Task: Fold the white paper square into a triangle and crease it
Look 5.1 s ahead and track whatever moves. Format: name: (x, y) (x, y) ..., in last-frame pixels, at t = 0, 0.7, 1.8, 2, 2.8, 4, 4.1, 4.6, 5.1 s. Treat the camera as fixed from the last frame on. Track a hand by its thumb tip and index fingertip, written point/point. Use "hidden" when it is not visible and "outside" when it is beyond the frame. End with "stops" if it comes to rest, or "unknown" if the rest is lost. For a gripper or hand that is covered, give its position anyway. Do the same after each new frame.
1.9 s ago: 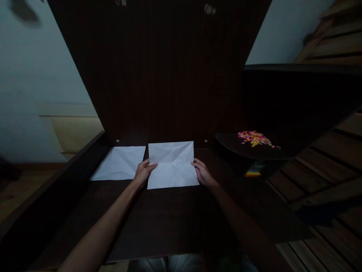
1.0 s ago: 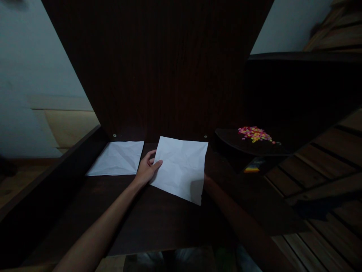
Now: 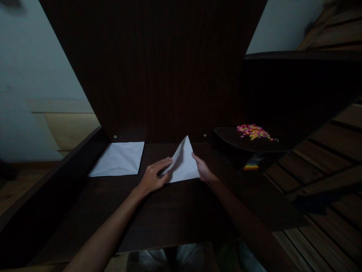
white paper square: (182, 163) (178, 170) (173, 159) (172, 161) (173, 167) (177, 166) (178, 166) (179, 174) (181, 165)
left hand: (170, 172)/(173, 162) (173, 168)/(171, 170) (165, 162)/(165, 154) (164, 161)/(166, 158) (178, 175)/(178, 173) (175, 167)/(180, 173) (174, 166)/(180, 173) (175, 169)/(174, 172) (169, 167)/(172, 160)
right hand: (190, 153)/(183, 157) (185, 165)/(183, 160) (184, 166)/(184, 156) (185, 164)/(185, 158) (190, 158)/(189, 160) (178, 167)/(181, 169) (178, 167)/(182, 170) (179, 169)/(180, 168) (184, 165)/(183, 160)

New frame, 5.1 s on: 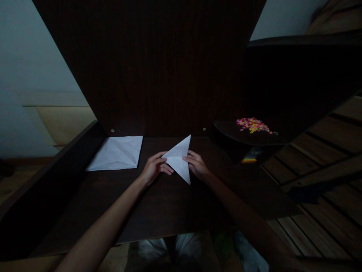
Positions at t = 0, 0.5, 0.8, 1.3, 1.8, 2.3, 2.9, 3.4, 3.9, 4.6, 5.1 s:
white paper square: (180, 159) (180, 161) (180, 167) (177, 168) (173, 153) (175, 160) (171, 161) (173, 160) (175, 164) (175, 159) (174, 160)
left hand: (168, 160)/(171, 154) (167, 158)/(171, 154) (166, 157)/(170, 154) (170, 156)/(168, 161) (167, 154)/(164, 157) (180, 171)/(180, 170) (179, 166)/(181, 168) (175, 159)/(183, 168) (174, 159)/(178, 163) (181, 168)/(180, 168) (180, 166)/(180, 169)
right hand: (183, 158)/(182, 154) (184, 157)/(183, 156) (186, 160)/(181, 158) (183, 164)/(179, 162) (179, 160)/(180, 156) (184, 155)/(186, 149) (180, 156)/(177, 158) stops

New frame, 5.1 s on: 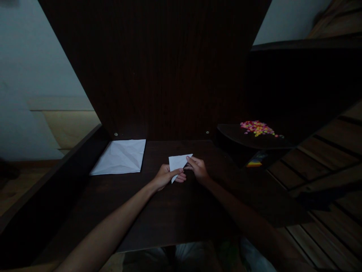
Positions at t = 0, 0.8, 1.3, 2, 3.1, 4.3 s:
white paper square: (178, 164) (175, 163) (178, 161) (183, 157) (176, 157) (174, 158)
left hand: (184, 170)/(184, 173) (184, 169)/(183, 168) (183, 167)/(183, 168) (182, 166)/(182, 168) (178, 164)/(175, 162) (162, 152)/(166, 163)
right hand: (187, 157)/(183, 161) (188, 157)/(181, 162) (183, 162)/(183, 170) (189, 155)/(187, 158) (188, 158)/(187, 155) (183, 170)/(182, 158)

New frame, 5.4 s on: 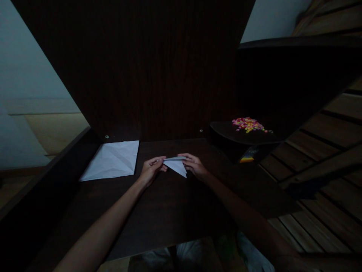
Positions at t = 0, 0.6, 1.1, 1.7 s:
white paper square: (177, 165) (175, 160) (175, 161) (168, 156)
left hand: (164, 160)/(166, 159) (165, 158)/(166, 166) (169, 162)/(165, 158) (160, 156)/(156, 155)

